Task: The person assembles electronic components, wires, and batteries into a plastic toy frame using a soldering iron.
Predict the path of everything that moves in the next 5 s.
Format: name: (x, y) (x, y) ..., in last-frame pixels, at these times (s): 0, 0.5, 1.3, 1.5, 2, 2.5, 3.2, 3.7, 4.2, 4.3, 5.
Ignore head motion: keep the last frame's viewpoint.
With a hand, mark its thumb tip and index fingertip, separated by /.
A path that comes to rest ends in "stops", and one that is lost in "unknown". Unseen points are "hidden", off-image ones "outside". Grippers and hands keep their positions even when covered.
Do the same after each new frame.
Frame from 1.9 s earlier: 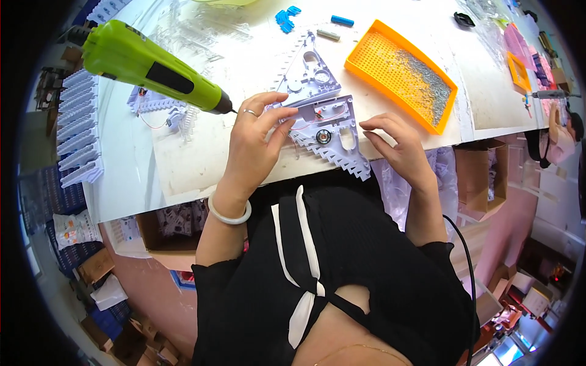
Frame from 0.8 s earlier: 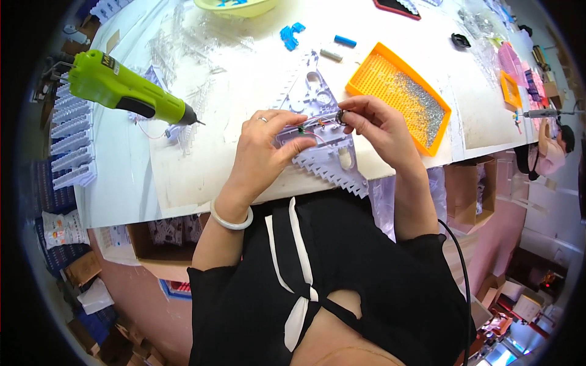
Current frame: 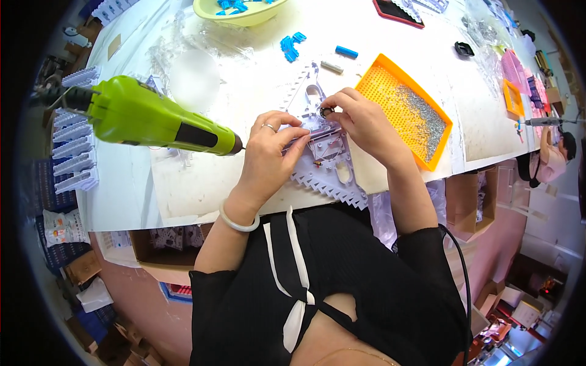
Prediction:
left hand: (305, 140)/(305, 133) (310, 145)/(312, 141) (322, 146)/(312, 123) (292, 127)/(296, 113) (295, 149)/(291, 147) (310, 163)/(307, 156) (319, 146)/(319, 143) (305, 139)/(307, 135) (302, 135)/(303, 136) (302, 135)/(303, 136) (308, 149)/(307, 151)
right hand: (331, 116)/(327, 104) (331, 115)/(328, 107) (329, 111)/(327, 110) (330, 108)/(329, 109) (339, 151)/(340, 139) (332, 153)/(330, 144) (338, 136)/(336, 131) (332, 138)/(332, 131) (331, 130)/(332, 126) (331, 129)/(331, 126) (340, 131)/(344, 125)

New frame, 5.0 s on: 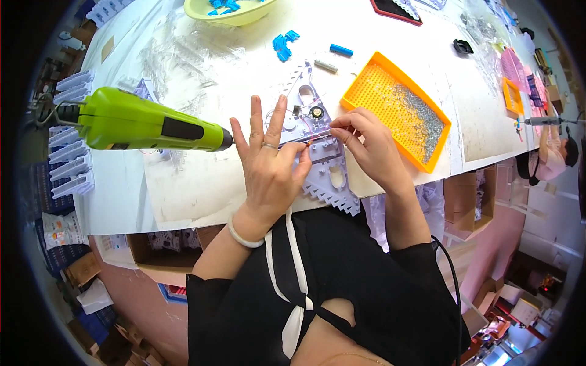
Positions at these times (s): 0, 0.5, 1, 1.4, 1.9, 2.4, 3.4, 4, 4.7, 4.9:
lavender triangular toy frame half: (300, 107) (300, 107) (300, 107) (300, 107) (300, 107) (300, 107) (300, 107) (304, 111) (296, 120) (296, 120)
left hand: (301, 151)/(300, 153) (307, 152)/(303, 154) (320, 152)/(316, 150) (319, 142)/(312, 140) (305, 133)/(305, 129) (314, 127)/(313, 125) (287, 144)/(286, 128) (281, 138)/(266, 94) (274, 153)/(266, 112) (289, 153)/(284, 148)
right hand: (334, 132)/(339, 126) (328, 138)/(331, 130) (326, 139)/(327, 137) (334, 126)/(326, 128) (318, 127)/(318, 120) (326, 127)/(327, 123) (320, 122)/(321, 116) (328, 125)/(328, 121) (320, 137)/(321, 133) (320, 134)/(321, 129)

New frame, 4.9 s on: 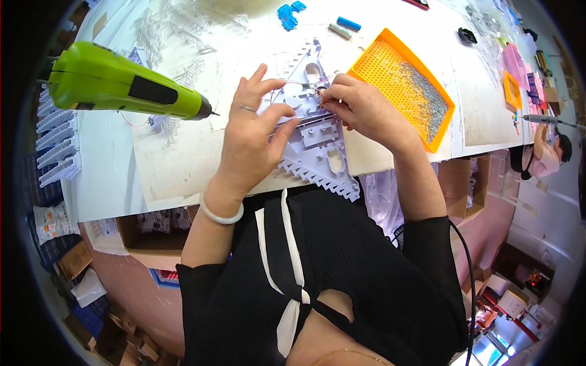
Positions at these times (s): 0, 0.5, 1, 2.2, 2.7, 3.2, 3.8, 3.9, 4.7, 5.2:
left hand: (293, 123)/(289, 117) (312, 118)/(314, 113) (312, 112)/(312, 111) (311, 111)/(311, 108) (315, 108)/(316, 104) (319, 108)/(317, 104) stops
right hand: (326, 106)/(326, 101) (327, 105)/(330, 100) (341, 97)/(339, 94) (326, 107)/(326, 100) (338, 113)/(335, 107) (336, 117)/(335, 108) (336, 120)/(339, 113) (337, 118)/(339, 112) (330, 103)/(332, 102) (329, 104)/(331, 104)

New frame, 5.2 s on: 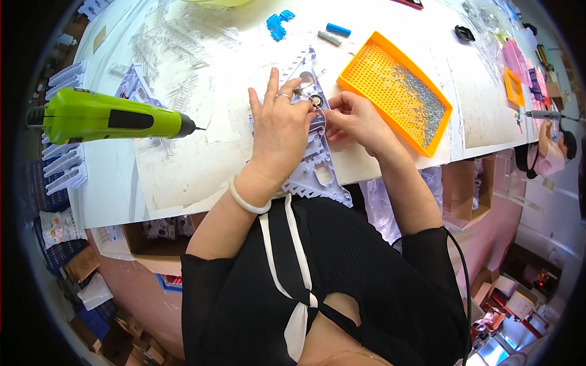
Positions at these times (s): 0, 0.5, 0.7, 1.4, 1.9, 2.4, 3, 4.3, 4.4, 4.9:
clear serrated plastic strip: hidden hidden hidden hidden hidden hidden (215, 188) (286, 61) (291, 59) (292, 49)
left hand: (310, 114)/(308, 111) (309, 116)/(308, 110) (307, 115)/(307, 112) (265, 204)/(275, 188) outside (177, 117)/(169, 105) (221, 216)/(200, 167) (244, 92)/(247, 85) (248, 96)/(254, 89) (284, 113)/(276, 108)
right hand: (321, 112)/(324, 112) (336, 106)/(337, 100) (323, 119)/(321, 111) (328, 119)/(330, 121) (321, 112)/(323, 116) (323, 115)/(323, 117) (318, 122)/(319, 112) (323, 39)/(331, 31) (336, 25)/(344, 19) (329, 24)/(338, 23)

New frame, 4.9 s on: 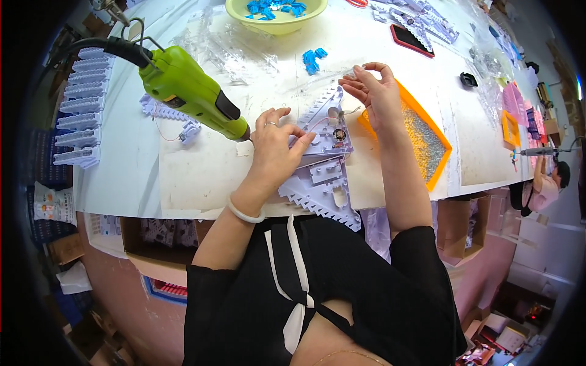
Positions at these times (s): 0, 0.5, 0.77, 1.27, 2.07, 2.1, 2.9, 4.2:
clear serrated plastic strip: (322, 84) (311, 113) (312, 113) (316, 112) (317, 110) (317, 110) (309, 110) (304, 113)
left hand: (309, 139)/(301, 134) (312, 161)/(306, 145) (314, 165)/(308, 149) (312, 165)/(307, 154) (313, 152)/(318, 150) (312, 153)/(320, 150) (307, 149)/(313, 136) (304, 145)/(292, 128)
right hand: (357, 67)/(363, 66) (338, 80)/(342, 80) (338, 85)/(344, 84) (338, 91)/(344, 90) (335, 90)/(342, 90) (335, 90)/(342, 89) (326, 89)/(332, 89) (321, 85)/(325, 87)

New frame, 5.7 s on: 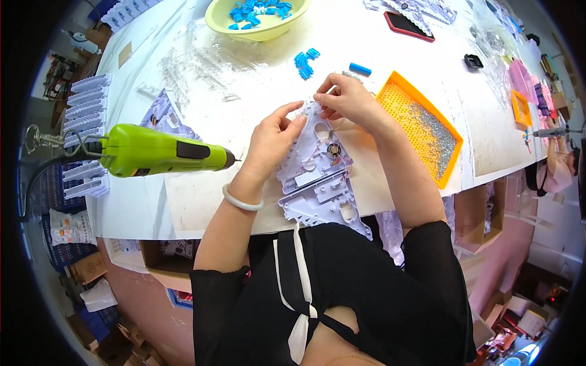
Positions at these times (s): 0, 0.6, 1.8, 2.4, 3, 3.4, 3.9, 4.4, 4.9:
clear serrated plastic strip: (293, 135) (298, 133) (297, 130) (296, 131) (300, 129) (302, 127) stops
left hand: (305, 120)/(303, 105) (295, 143)/(304, 122) (304, 155)/(304, 146) (303, 156)/(303, 147) (310, 166)/(303, 150) (315, 167)/(306, 150) (314, 166)/(305, 150) (319, 158)/(317, 153) (316, 156)/(313, 152)
right hand: (314, 96)/(319, 98) (317, 102)/(322, 101) (330, 159)/(329, 157) (332, 158)/(331, 156) (348, 148)/(345, 128) (336, 138)/(338, 126) (335, 173)/(331, 166) (331, 163)/(336, 147) (328, 174)/(328, 162)

